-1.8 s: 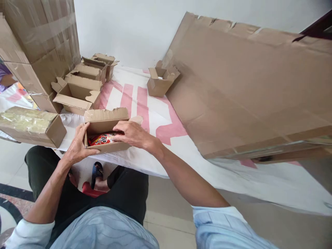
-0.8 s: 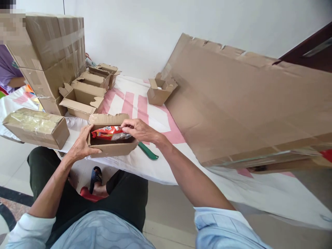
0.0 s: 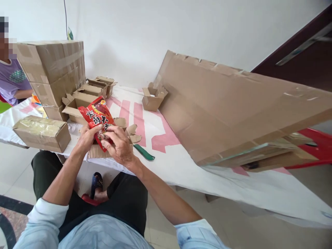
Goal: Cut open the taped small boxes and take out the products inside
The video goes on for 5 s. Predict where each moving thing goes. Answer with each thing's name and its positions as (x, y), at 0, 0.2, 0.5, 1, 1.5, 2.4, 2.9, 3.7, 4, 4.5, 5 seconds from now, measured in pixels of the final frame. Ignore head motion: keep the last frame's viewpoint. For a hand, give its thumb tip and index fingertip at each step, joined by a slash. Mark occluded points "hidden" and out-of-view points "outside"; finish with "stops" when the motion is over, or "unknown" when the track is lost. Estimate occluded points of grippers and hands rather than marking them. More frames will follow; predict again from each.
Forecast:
red snack packet: (99, 119) (101, 124) (108, 114) (103, 114) (103, 114) (109, 104) (108, 109) (70, 66) (87, 93) (85, 110) (77, 121)
left hand: (105, 124)/(102, 124) (103, 129)/(101, 123) (105, 126)/(103, 121) (101, 123)/(98, 121) (102, 122)/(98, 120) (102, 118)/(100, 115) unknown
right hand: (104, 138)/(103, 134) (113, 126)/(112, 122) (113, 119)/(112, 118) (107, 115)/(109, 117) (107, 115)/(109, 118) (116, 110)/(116, 109) (114, 115)/(115, 117) (136, 135)/(134, 138) (129, 142)/(130, 145) stops

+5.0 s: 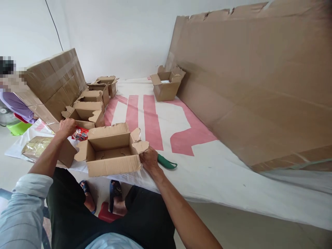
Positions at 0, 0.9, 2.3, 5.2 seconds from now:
red snack packet: (80, 133) (80, 136) (75, 148) (95, 116)
left hand: (75, 129)/(76, 128) (76, 133)/(77, 127) (80, 156)/(72, 152) (99, 117)/(91, 113)

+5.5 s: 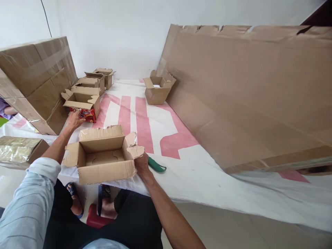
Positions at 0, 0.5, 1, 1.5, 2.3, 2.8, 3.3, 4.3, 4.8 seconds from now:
small open cardboard box: (105, 156) (110, 161) (108, 155) (76, 120) (72, 121) (69, 126) stops
small cardboard box with yellowish tape: (22, 152) (22, 152) (22, 152) (22, 152) (22, 152) (22, 152) (14, 153) (29, 150) (83, 159)
left hand: (85, 119)/(82, 115) (104, 164)/(104, 150) (102, 166)/(107, 163) (71, 127)/(73, 125) (77, 140)/(78, 127) (72, 168)/(73, 157) (30, 162)/(36, 140) (50, 156)/(56, 133) (104, 161)/(105, 139)

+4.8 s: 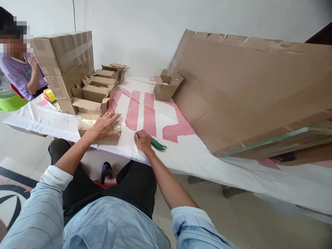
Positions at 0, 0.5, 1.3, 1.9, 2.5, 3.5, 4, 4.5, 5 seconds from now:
small cardboard box with yellowish tape: (100, 130) (100, 129) (106, 129) (107, 131) stops
left hand: (117, 132)/(119, 115) (81, 121)/(81, 121) (90, 119)/(90, 121) (88, 126)/(90, 125) (91, 128)/(93, 126) (95, 127)/(95, 129) (94, 126)/(95, 128) (95, 125)/(95, 125) (94, 124)/(95, 124)
right hand: (137, 135)/(135, 138) (137, 135)/(135, 138) (138, 136)/(136, 138) (128, 130)/(125, 131) (130, 130)/(127, 133) (129, 133)/(127, 137) stops

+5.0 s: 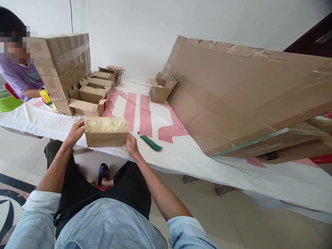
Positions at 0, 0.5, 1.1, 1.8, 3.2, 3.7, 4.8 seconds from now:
green utility knife: (150, 142) (150, 142) (150, 142) (147, 140) (109, 119) (104, 118) (124, 119)
left hand: (91, 126)/(92, 125) (91, 127)/(92, 126) (91, 127)/(92, 126) (90, 125)/(90, 124) (93, 133)/(93, 125) (94, 132)/(95, 124) (91, 130)/(95, 124)
right hand: (125, 134)/(122, 137) (131, 133)/(128, 129) (128, 134)/(125, 130) (145, 143)/(147, 140) (113, 122)/(109, 125) (105, 121)/(105, 124) (120, 120)/(129, 123)

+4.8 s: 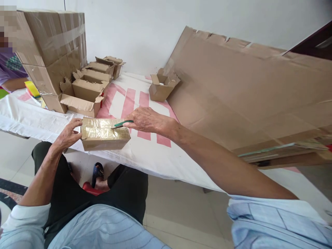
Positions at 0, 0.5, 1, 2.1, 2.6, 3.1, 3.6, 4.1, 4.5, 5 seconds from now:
green utility knife: (122, 124) (127, 124) (132, 125) (144, 135) (148, 142) (155, 154) stops
left hand: (85, 133)/(90, 126) (88, 134)/(90, 128) (88, 136)/(92, 128) (89, 134)/(90, 117) (92, 139)/(89, 115) (90, 141)/(88, 115) (91, 142)/(89, 116) (89, 140)/(86, 116) (90, 137)/(87, 118) (95, 134)/(90, 122)

